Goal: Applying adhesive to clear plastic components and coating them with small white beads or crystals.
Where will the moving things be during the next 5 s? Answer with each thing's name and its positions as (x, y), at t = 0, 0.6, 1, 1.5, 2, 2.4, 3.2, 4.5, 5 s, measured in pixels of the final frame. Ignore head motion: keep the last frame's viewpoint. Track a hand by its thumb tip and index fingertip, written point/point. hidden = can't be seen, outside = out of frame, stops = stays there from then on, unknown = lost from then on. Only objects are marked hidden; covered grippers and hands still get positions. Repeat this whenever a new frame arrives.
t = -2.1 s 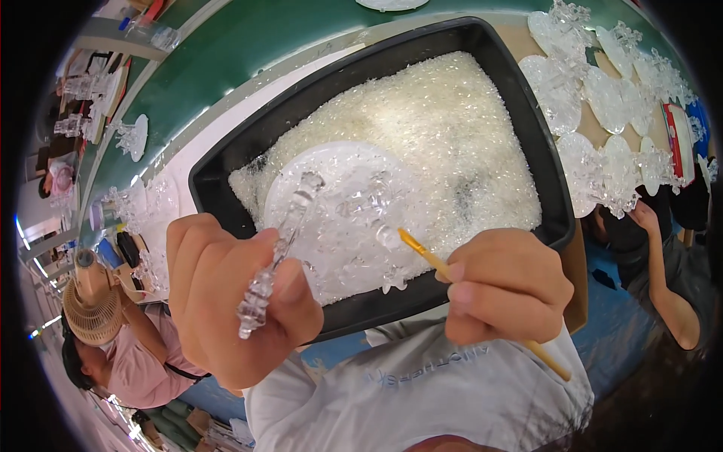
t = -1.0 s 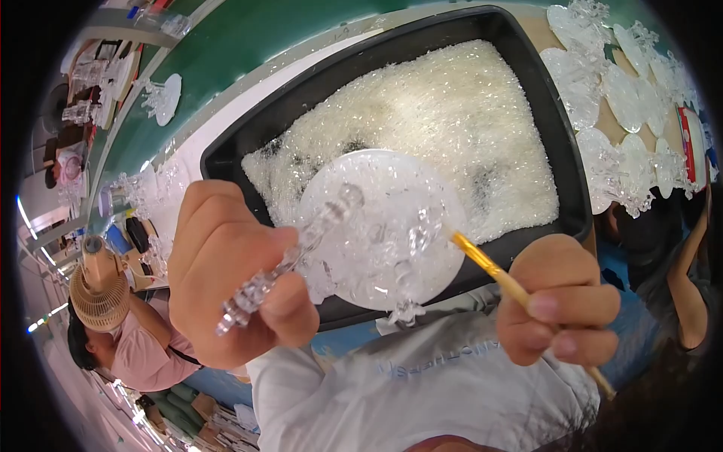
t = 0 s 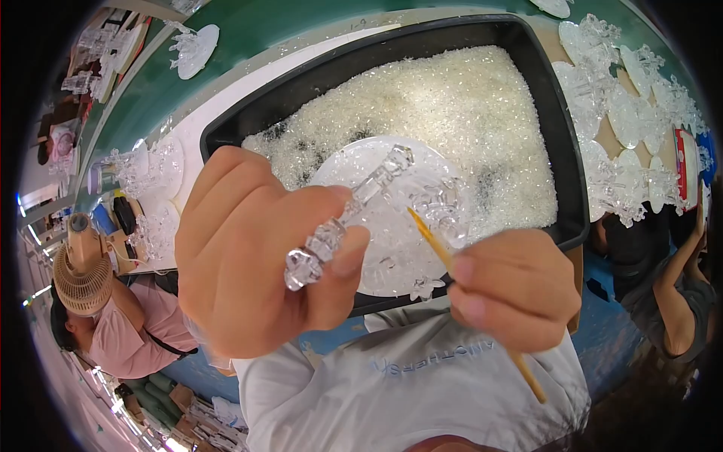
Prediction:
wooden paintbrush with gold ferrule: (479, 303) (478, 302) (476, 304) (551, 301) (515, 287) (521, 286) (517, 296) (524, 299) (524, 297)
clear plastic lamppost ornament on round base: (386, 217) (393, 221) (392, 216) (385, 246) (389, 251) (387, 253) (392, 217) (403, 223) (405, 221)
left hand: (344, 236)/(325, 178) (357, 235)/(331, 183) (349, 226)/(325, 177) (391, 358)/(365, 337) (389, 362)/(385, 347) (387, 366)/(382, 352) (358, 240)/(320, 183) (360, 220)/(317, 182) (337, 223)/(310, 185)
right hand: (453, 282)/(471, 292) (446, 275)/(468, 287) (444, 279)/(465, 292) (542, 331)/(577, 326) (481, 298)/(512, 289) (474, 289)/(507, 281) (467, 279)/(497, 276) (459, 293)/(499, 275) (460, 294)/(499, 272)

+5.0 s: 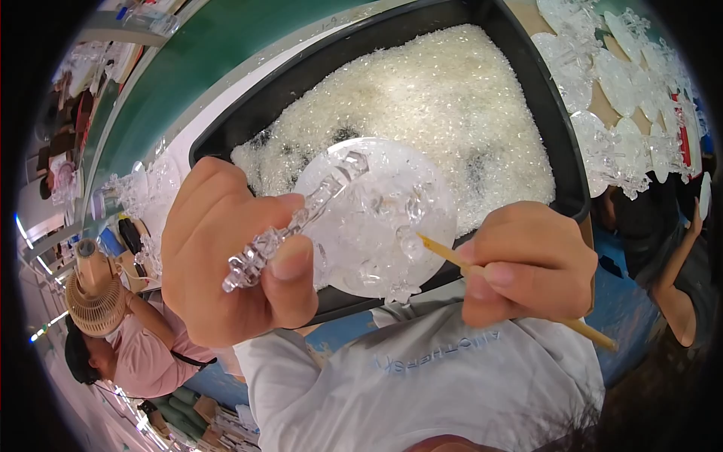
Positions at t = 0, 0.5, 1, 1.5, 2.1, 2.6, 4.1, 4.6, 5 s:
wooden paintbrush with gold ferrule: (515, 289) (490, 296) (483, 291) hidden (639, 121) (591, 157) (467, 257) (459, 255) (445, 269)
clear plastic lamppost ornament on round base: (369, 218) (356, 218) (350, 213) (335, 178) (316, 159) (288, 196) (288, 192) (321, 185) (351, 190)
clear plastic snowflake ornament on round base: (179, 52) (179, 52) (179, 52) (179, 52) outside (489, 163) (461, 161) stops
left hand: (299, 227)/(270, 193) (302, 242)/(265, 186) (318, 231)/(282, 176) (274, 157)/(259, 149) (286, 112)/(263, 112) (231, 117)/(209, 137) (272, 241)/(237, 180) (302, 170)/(286, 153) (317, 148)/(306, 145)
right hand: (447, 288)/(482, 264) (438, 293)/(471, 279) (439, 294)/(470, 280) unknown

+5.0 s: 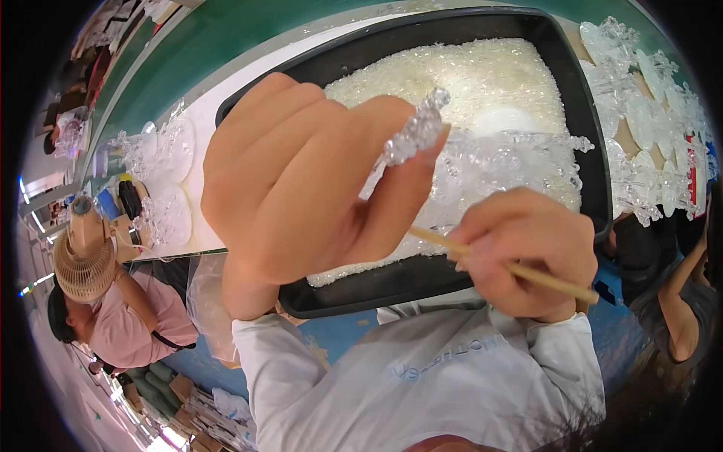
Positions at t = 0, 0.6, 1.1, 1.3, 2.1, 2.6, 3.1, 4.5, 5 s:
wooden paintbrush with gold ferrule: (499, 263) (442, 290) (469, 304) (460, 302) (567, 157) (529, 142) (576, 177) (551, 218) (551, 203)
clear plastic lamppost ornament on round base: (424, 169) (406, 178) (400, 178) (394, 174) outside outside stops
clear plastic snowflake ornament on round base: (514, 158) (514, 158) (514, 158) (514, 158) (514, 158) (502, 182) (476, 192) (455, 133) (416, 127)
left hand: (399, 119)/(388, 112) (395, 67)/(354, 81) (374, 58)/(343, 111) (362, 55)/(329, 77) outside (426, 113)/(432, 63) (411, 208)/(431, 136) (275, 98)/(329, 38) (350, 138)/(359, 99)
right hand: (467, 270)/(474, 252) (433, 289)/(437, 290) (457, 323)/(473, 312) (445, 305)/(453, 303) (578, 145)/(572, 111) (540, 144)/(559, 155) (547, 214)/(545, 186) (520, 162)/(506, 176) (511, 164)/(478, 188)

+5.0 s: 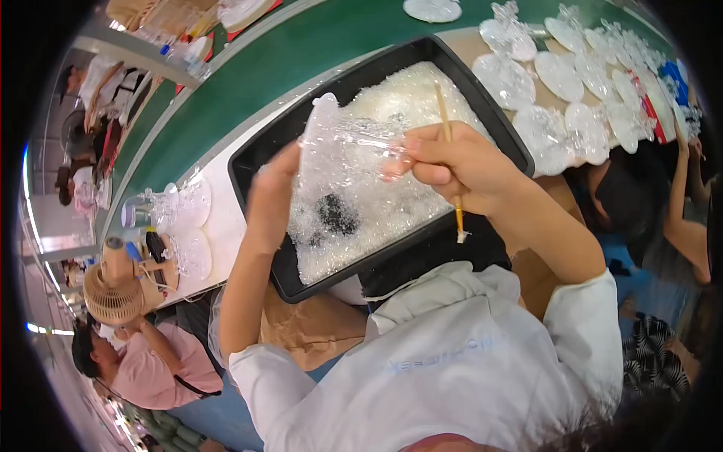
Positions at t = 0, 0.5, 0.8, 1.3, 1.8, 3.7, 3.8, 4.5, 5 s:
wooden paintbrush with gold ferrule: (451, 160) (481, 120) (454, 142) (455, 120) (352, 55) (450, 186) (453, 191) (442, 213) (437, 212)
clear plastic snowflake ornament on round base: (341, 145) (378, 113) (338, 114) (344, 125) (357, 127) (342, 135) (337, 127) (345, 140) (345, 146)
left hand: (303, 160)/(315, 141) (250, 177)/(234, 138) (279, 138)/(255, 98) (255, 137)/(275, 120) (376, 137)/(361, 61) (339, 135)/(293, 96) (328, 151)/(270, 102) (332, 218)/(289, 131) (344, 237)/(283, 169)
right hand: (405, 145)/(391, 169) (434, 99)/(434, 128) (429, 103)/(424, 132) (400, 117)/(414, 148) (348, 93)/(369, 102) (432, 198)/(437, 182) (431, 201)/(435, 183) (420, 226)/(430, 206) (415, 220)/(422, 202)

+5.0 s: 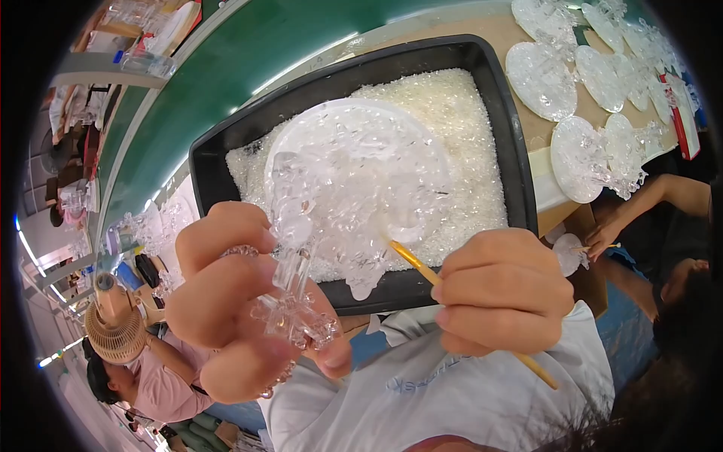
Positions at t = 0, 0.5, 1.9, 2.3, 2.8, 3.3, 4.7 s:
wooden paintbrush with gold ferrule: (472, 313) (458, 300) (480, 286) (466, 295) (473, 293) (478, 275) (519, 271)
clear plastic snowflake ornament on round base: (348, 198) (350, 203) (358, 208) (357, 207) (364, 213) (370, 224) (371, 228)
left hand: (365, 372)/(273, 347) (380, 350)/(301, 343) (375, 330)/(344, 301) (381, 337)/(349, 295) (380, 341)/(344, 293) (365, 331)/(326, 286) (354, 349)/(324, 328)
right hand: (444, 315)/(457, 303) (440, 305)/(443, 298) (447, 279)/(444, 274) (446, 280)/(436, 275) (451, 279)/(442, 278) (454, 264)/(452, 263) (492, 284)/(508, 280)

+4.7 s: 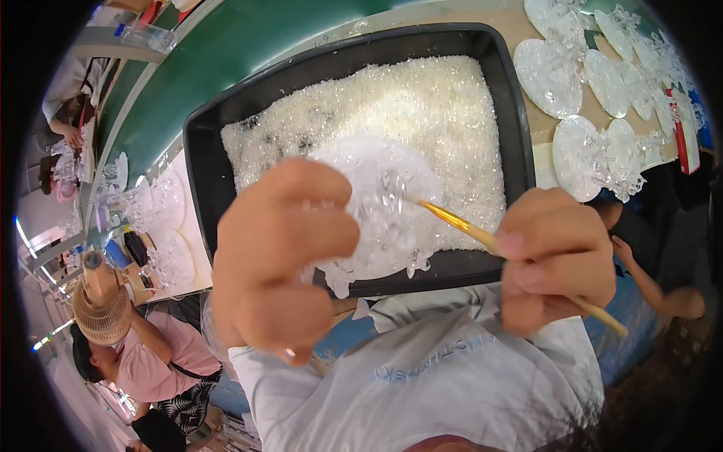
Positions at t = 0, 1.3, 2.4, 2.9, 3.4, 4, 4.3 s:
wooden paintbrush with gold ferrule: (520, 260) (494, 268) (548, 251) (534, 242) (529, 257) (498, 275) (484, 272)
clear plastic snowflake ornament on round base: (371, 208) (384, 244) (376, 224) (372, 220) (359, 219) (347, 225) (355, 230)
left hand: (348, 334)/(318, 312) (426, 333)/(425, 331) (333, 354)/(309, 330) (312, 346)/(255, 300) (309, 334)/(258, 287) (334, 321)/(288, 285) (350, 320)/(313, 280)
right hand: (490, 272)/(509, 269) (464, 272)/(467, 270) (521, 252)/(530, 244) (512, 238)/(516, 233) (498, 256)/(512, 243) (482, 274)/(495, 270) (451, 256)/(461, 252)

